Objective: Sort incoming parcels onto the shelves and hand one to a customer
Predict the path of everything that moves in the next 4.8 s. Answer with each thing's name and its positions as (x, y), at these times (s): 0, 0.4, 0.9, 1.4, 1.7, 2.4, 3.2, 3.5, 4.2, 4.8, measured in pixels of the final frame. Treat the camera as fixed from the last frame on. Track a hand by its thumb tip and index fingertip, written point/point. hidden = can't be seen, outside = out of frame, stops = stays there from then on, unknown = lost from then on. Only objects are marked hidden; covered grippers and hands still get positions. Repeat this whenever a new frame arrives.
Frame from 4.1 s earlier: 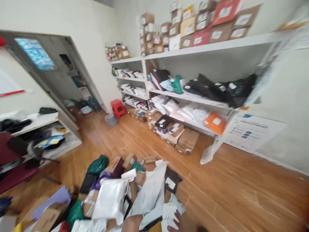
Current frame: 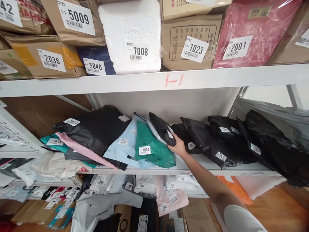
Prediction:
bunch of black and pale grey mailers: hidden hidden (111, 219) (113, 185) (105, 185) (98, 193) (110, 187) (118, 186) (111, 185) (128, 186)
black mailer labelled 2010: (163, 129) (163, 129) (163, 135) (158, 137) (155, 137) (162, 137) stops
green mailer labelled 1006: (151, 146) (151, 146) (151, 146) (151, 146) (151, 146) (151, 146) (139, 141) (135, 138) (134, 139) (134, 136)
light blue mailer labelled 7014: (125, 146) (125, 146) (125, 146) (125, 146) (125, 146) (109, 138) (118, 128) (119, 124) (109, 130) (109, 130)
large black mailer labelled 6033: (94, 130) (94, 130) (94, 130) (94, 130) (94, 130) (94, 130) (99, 132) (94, 139) (85, 131) (85, 131)
thin grey mailer: (154, 131) (154, 131) (151, 138) (145, 138) (141, 137) (145, 138) stops
right hand: (170, 143)/(174, 132) (167, 143)/(172, 132) (166, 154)/(171, 142) unknown

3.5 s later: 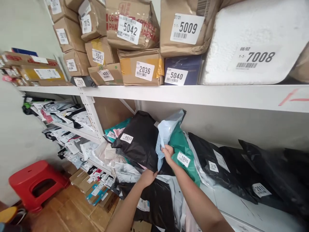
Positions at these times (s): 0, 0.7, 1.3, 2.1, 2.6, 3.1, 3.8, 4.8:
bunch of black and pale grey mailers: (154, 201) (151, 199) (169, 210) (183, 212) (210, 219) (212, 222) outside (237, 218)
black mailer labelled 2010: (211, 161) (211, 161) (214, 160) (198, 149) (200, 151) (221, 147) (213, 158) (217, 155)
green mailer labelled 1006: (183, 153) (182, 155) (186, 147) stops
light blue mailer labelled 7014: (167, 132) (155, 134) stops
large black mailer labelled 6033: (140, 140) (136, 132) stops
thin grey mailer: (197, 162) (197, 162) (197, 162) (197, 162) (197, 162) (213, 160) (197, 147) hidden
small black mailer labelled 2011: (249, 177) (249, 177) (249, 177) (249, 177) (249, 177) (249, 177) (249, 177) (247, 165)
left hand: (158, 173)/(157, 170) (155, 178)/(154, 178) (172, 184)/(171, 180) (188, 180)/(183, 184) (208, 171)/(206, 178) (211, 178)/(200, 170) (208, 176)/(207, 179) (219, 165)/(209, 164)
right hand: (165, 149)/(166, 153) (184, 184)/(197, 170) (204, 182)/(211, 169) (202, 169)/(209, 159) (220, 182)/(216, 165) (248, 169)/(245, 162) (235, 185)/(231, 170) (270, 183)/(261, 181)

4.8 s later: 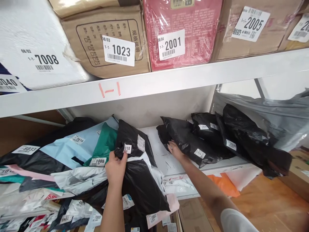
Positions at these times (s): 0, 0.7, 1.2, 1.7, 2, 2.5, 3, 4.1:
bunch of black and pale grey mailers: (135, 186) (140, 191) (141, 185) (149, 191) (156, 183) (155, 182) (166, 190) (189, 212)
black mailer labelled 2010: (133, 142) (125, 141) stops
small black mailer labelled 2011: (166, 137) (142, 134) (145, 138) (140, 147) hidden hidden hidden hidden
long black mailer: (188, 140) (188, 140) (183, 143) (156, 134) (158, 134) (163, 135) (150, 130) (160, 138)
black mailer with two white labels: (208, 130) (208, 130) (208, 130) (208, 130) (208, 130) (205, 127) (174, 140) (189, 147)
glossy black mailer labelled 2027: (253, 139) (253, 139) (253, 139) (253, 139) (253, 139) (253, 139) (253, 139) (249, 143)
left hand: (125, 152)/(120, 154) (143, 152)/(140, 144) (138, 150)/(136, 148) (154, 152)/(143, 136) (150, 143)/(147, 140) (141, 143)/(138, 139) (160, 154)/(156, 144) (175, 168)/(167, 158)
right hand: (167, 145)/(166, 146) (150, 140)/(146, 142) (193, 161)/(187, 157) (156, 138)/(151, 143) (175, 139)/(172, 137) (199, 131)/(200, 128) (181, 140)/(179, 141) (235, 152)/(230, 148)

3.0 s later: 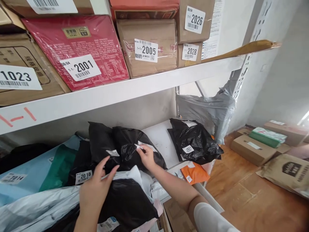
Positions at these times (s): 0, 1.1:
bunch of black and pale grey mailers: (118, 205) (143, 218)
long black mailer: (104, 145) (111, 151)
black mailer with two white labels: (138, 147) (146, 152)
flat black mailer labelled 2029: (176, 145) (183, 135)
glossy black mailer labelled 2027: (196, 142) (203, 135)
left hand: (113, 168)/(110, 158) (130, 177)/(123, 170)
right hand: (138, 147)/(137, 148) (189, 145)/(186, 142)

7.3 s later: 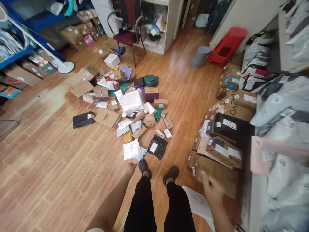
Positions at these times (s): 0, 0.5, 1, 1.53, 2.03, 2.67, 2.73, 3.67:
white padded mailer: (131, 150) (133, 148) (140, 147) (152, 145) (155, 138) stops
pale blue-grey mailer: (141, 154) (141, 154) (139, 152) (138, 150) (154, 149) (159, 147) (159, 147) (156, 147)
left hand: (137, 162)/(136, 168) (130, 153)/(126, 155) (135, 158)/(136, 158) (137, 151)/(137, 150) (151, 149)/(151, 150) (156, 146)/(154, 145) (156, 146)/(154, 145) (141, 128)/(140, 125)
right hand: (201, 175)/(202, 180) (155, 148)/(159, 150) (145, 145)/(145, 143) (156, 141)/(155, 138) (158, 149)/(156, 146) (161, 148)/(159, 149) (161, 148)/(159, 148) (158, 146)/(158, 140)

